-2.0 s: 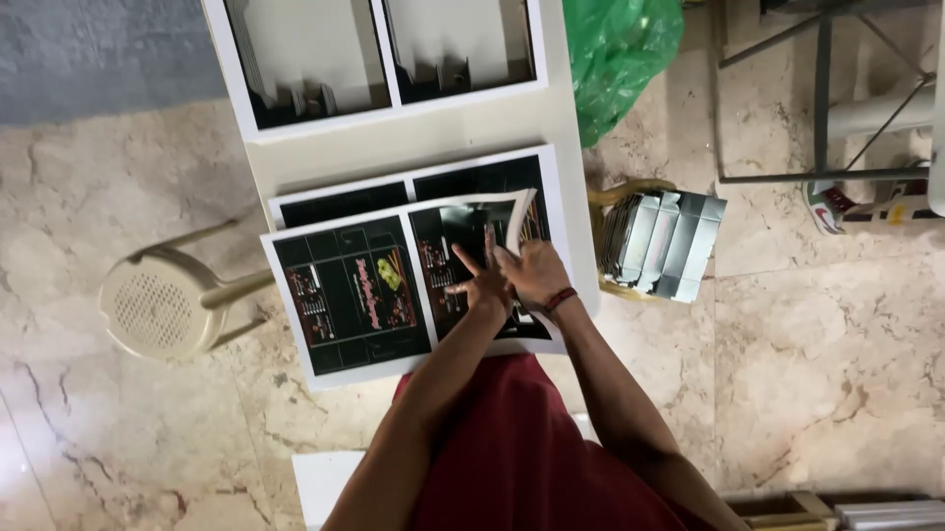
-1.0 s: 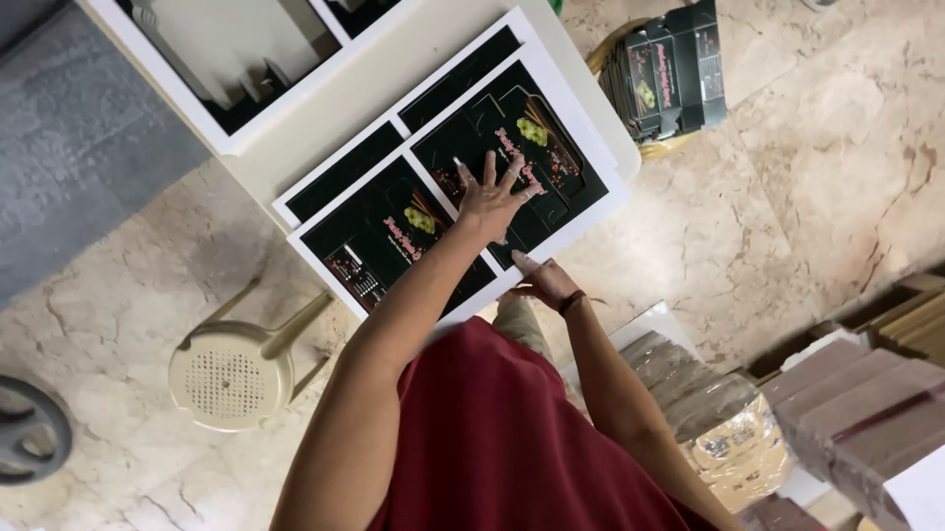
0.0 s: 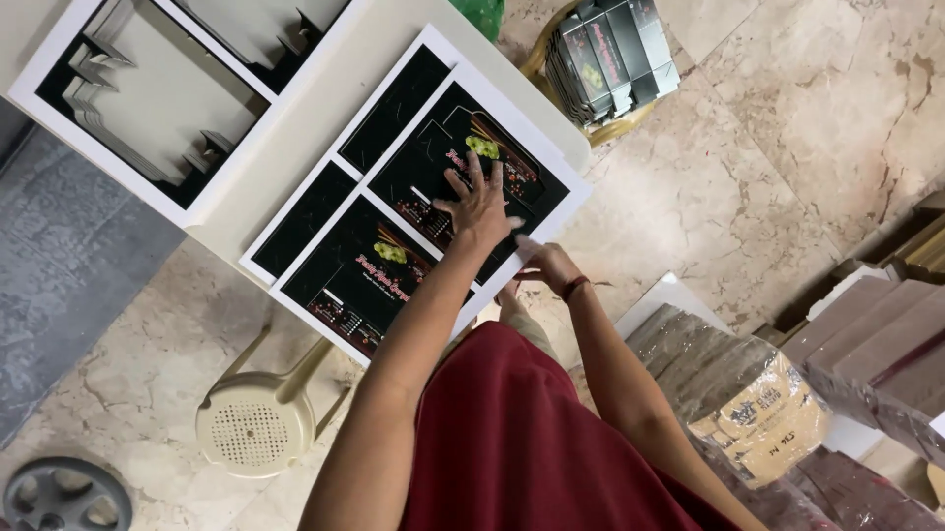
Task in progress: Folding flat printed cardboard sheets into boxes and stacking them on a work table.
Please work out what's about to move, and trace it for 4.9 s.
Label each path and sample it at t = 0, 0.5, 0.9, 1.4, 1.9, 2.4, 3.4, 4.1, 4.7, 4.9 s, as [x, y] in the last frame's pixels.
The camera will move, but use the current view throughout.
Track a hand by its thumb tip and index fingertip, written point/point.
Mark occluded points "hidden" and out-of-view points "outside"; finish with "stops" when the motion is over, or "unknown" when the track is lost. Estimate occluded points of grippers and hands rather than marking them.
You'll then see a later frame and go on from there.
left hand: [517, 221]/[497, 164] [518, 220]/[505, 154] [497, 211]/[505, 156] [496, 201]/[504, 154] [499, 206]/[503, 158] [511, 220]/[504, 158] [323, 237]/[302, 222] [405, 362]/[408, 297] [419, 349]/[422, 285] [412, 342]/[423, 282]
right hand: [517, 246]/[512, 251] [519, 221]/[511, 235] [516, 224]/[513, 236] [515, 213]/[508, 229] [520, 214]/[509, 222] [513, 218]/[516, 231] [455, 313]/[465, 307] [400, 376]/[407, 369] [414, 351]/[415, 356] [412, 350]/[420, 356]

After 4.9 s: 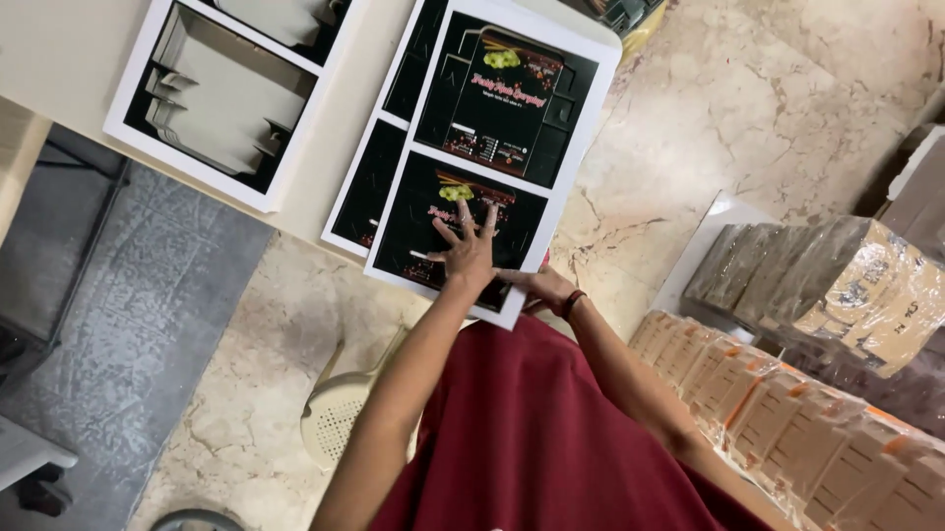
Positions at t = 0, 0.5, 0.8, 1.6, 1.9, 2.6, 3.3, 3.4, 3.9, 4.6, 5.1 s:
printed die-cut cardboard sheets with white border: [480, 170] [479, 173] [478, 172] [482, 169] [476, 171] [471, 172] [475, 168] [473, 164] [479, 168] [541, 174] [472, 150]
left hand: [495, 270]/[492, 207] [516, 235]/[475, 181] [514, 236]/[475, 182] [512, 210]/[454, 172] [514, 212]/[454, 171] [494, 217]/[441, 182] [493, 237]/[451, 184] [491, 231]/[451, 187] [446, 190]/[443, 181] [498, 137]/[471, 152] [509, 220]/[522, 223]
right hand: [499, 272]/[506, 283] [519, 230]/[526, 248] [524, 237]/[528, 255] [515, 229]/[527, 247] [497, 249]/[513, 249] [500, 239]/[514, 238] [490, 225]/[497, 220] [492, 229]/[507, 215] [514, 235]/[524, 247] [620, 175]/[617, 169] [414, 51]/[397, 18]

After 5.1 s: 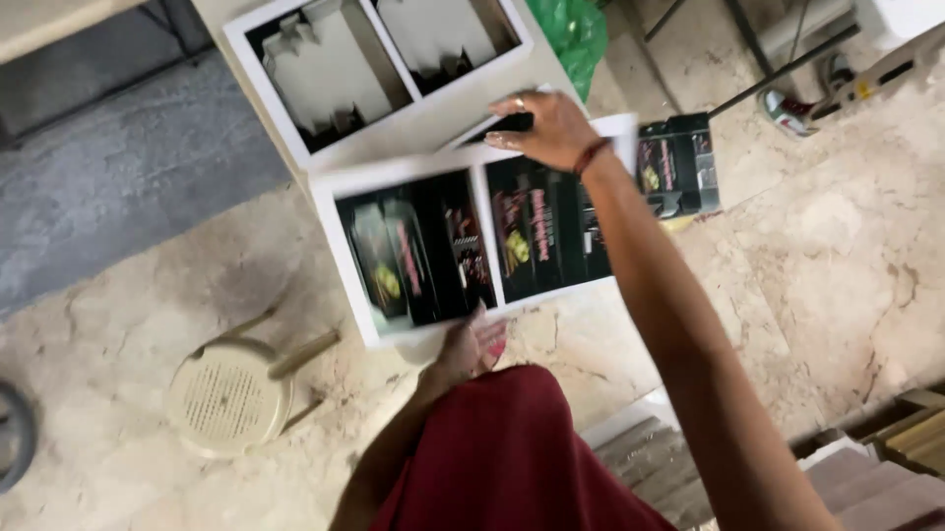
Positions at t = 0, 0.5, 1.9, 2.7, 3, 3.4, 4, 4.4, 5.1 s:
left hand: [480, 303]/[489, 311] [538, 293]/[540, 274] [549, 273]/[573, 224] [537, 253]/[576, 227] [537, 254]/[575, 233] [538, 250]/[575, 229] [536, 242]/[565, 214] [553, 237]/[553, 214] [624, 242]/[611, 232]
right hand: [488, 141]/[492, 112] [611, 239]/[610, 256] [559, 264]/[557, 298] [560, 245]/[559, 267] [553, 252]/[557, 273] [557, 258]/[556, 276] [557, 238]/[555, 245] [615, 223]/[607, 247] [597, 241]/[589, 248]

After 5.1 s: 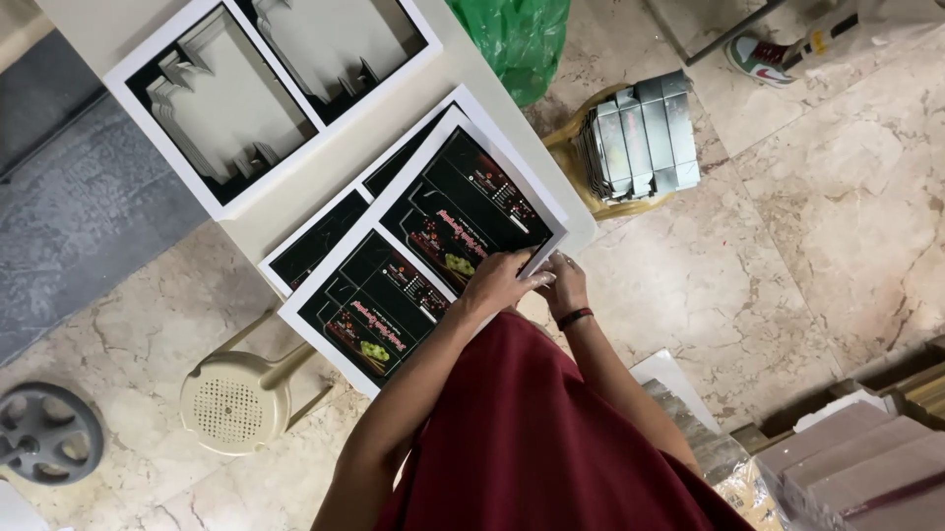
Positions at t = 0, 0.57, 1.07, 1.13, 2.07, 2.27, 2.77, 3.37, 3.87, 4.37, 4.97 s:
printed die-cut cardboard sheets with white border: [421, 265] [413, 259] [435, 257] [436, 253] [419, 280] [424, 269] [414, 274] [422, 265] [438, 262] [424, 261] [422, 269]
black printed flat box blanks: hidden [517, 226] [691, 202] [695, 197] [655, 134] stops
left hand: [550, 278]/[542, 261] [524, 294]/[509, 275] [568, 275]/[540, 224] [562, 274]/[543, 224] [371, 415]/[381, 394] [351, 416]/[347, 395] [341, 372]/[307, 359] [414, 325]/[377, 293] [412, 356]/[431, 298] [412, 344]/[427, 295] [338, 370]/[294, 352]
right hand: [551, 248]/[546, 252] [554, 229]/[553, 243] [754, 223]/[749, 220] [763, 212]/[759, 208] [621, 281]/[623, 283] [552, 313]/[548, 325] [445, 323]/[454, 332] [460, 313]/[466, 310] [435, 344]/[445, 355] [414, 362]/[412, 364] [528, 270]/[538, 266]

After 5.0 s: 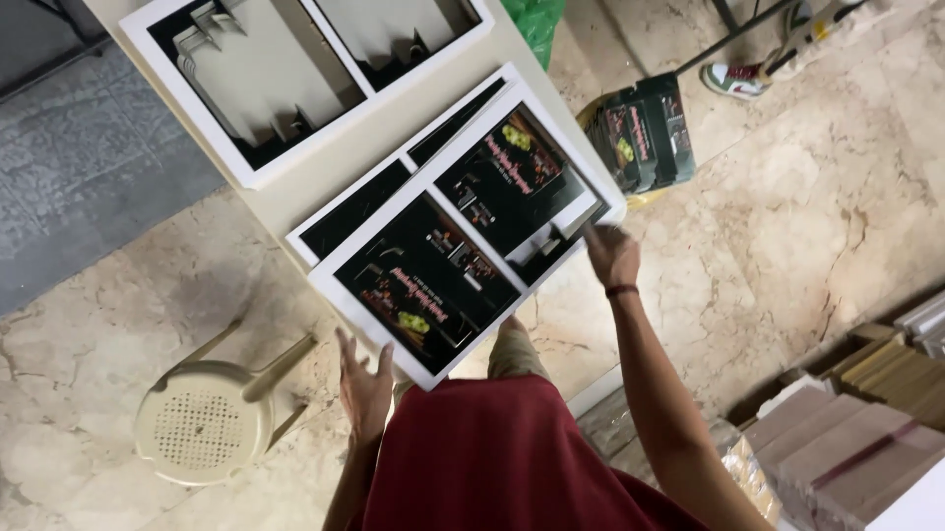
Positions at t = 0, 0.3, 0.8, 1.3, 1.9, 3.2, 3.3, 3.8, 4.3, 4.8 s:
printed die-cut cardboard sheets with white border: [475, 236] [473, 242] [468, 239] [472, 240] [476, 232] [318, 8] [330, 29] [318, 20] [327, 30] [321, 33]
black printed flat box blanks: hidden hidden hidden hidden hidden [356, 211] [356, 211] [356, 211] [356, 211] [418, 261]
left hand: [392, 342]/[336, 326] [409, 335]/[354, 344] [409, 338]/[369, 353] [400, 342]/[367, 350] [395, 328]/[352, 335] [207, 101]/[163, 98] [210, 97]/[168, 94] [299, 161]/[255, 80] [288, 166]/[274, 138] [381, 293]/[319, 301]
right hand: [577, 239]/[581, 237] [564, 183]/[578, 164] [579, 182]/[583, 166] [581, 176]/[593, 167] [590, 167]/[610, 160] outside outside [450, 72]/[430, 17] [469, 57]/[462, 46] [490, 238]/[485, 200]

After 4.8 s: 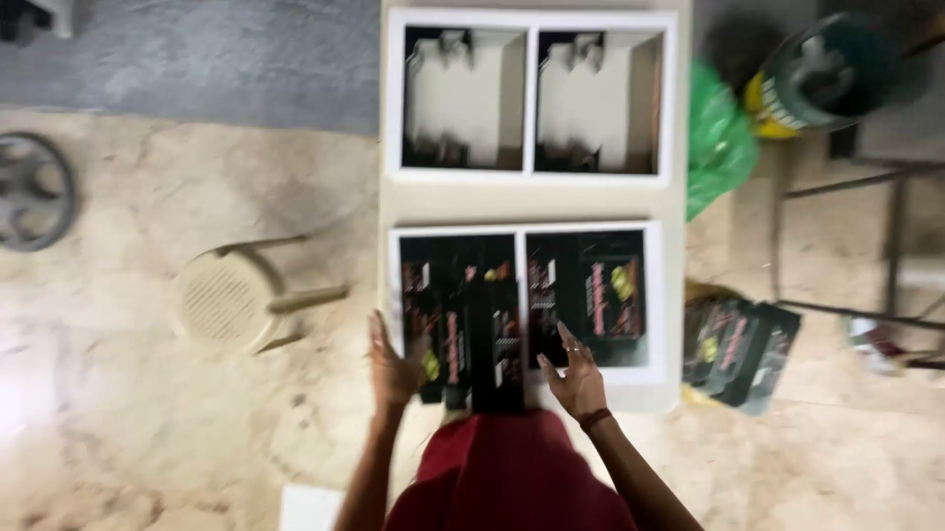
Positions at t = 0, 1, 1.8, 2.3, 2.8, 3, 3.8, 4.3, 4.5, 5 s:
black printed flat box blanks: [470, 348] [635, 420] [827, 377] [789, 360] [763, 359] [749, 356] stops
stack of black printed cardboard sheets: [524, 307] [524, 307] [524, 307] [524, 307] [524, 307] [524, 307] [514, 312] [504, 313] stops
left hand: [423, 345]/[372, 315] [580, 426]/[572, 380] [736, 369]/[730, 331] [797, 340]/[798, 297] [790, 330]/[795, 303] [800, 346]/[822, 315] [394, 357]/[382, 341] stops
right hand: [542, 363]/[560, 329] [668, 446]/[687, 429] [719, 455]/[714, 461] [756, 414]/[721, 428] [765, 403]/[730, 413] [767, 435]/[750, 438] [642, 357]/[652, 356] [629, 365]/[659, 360] stops

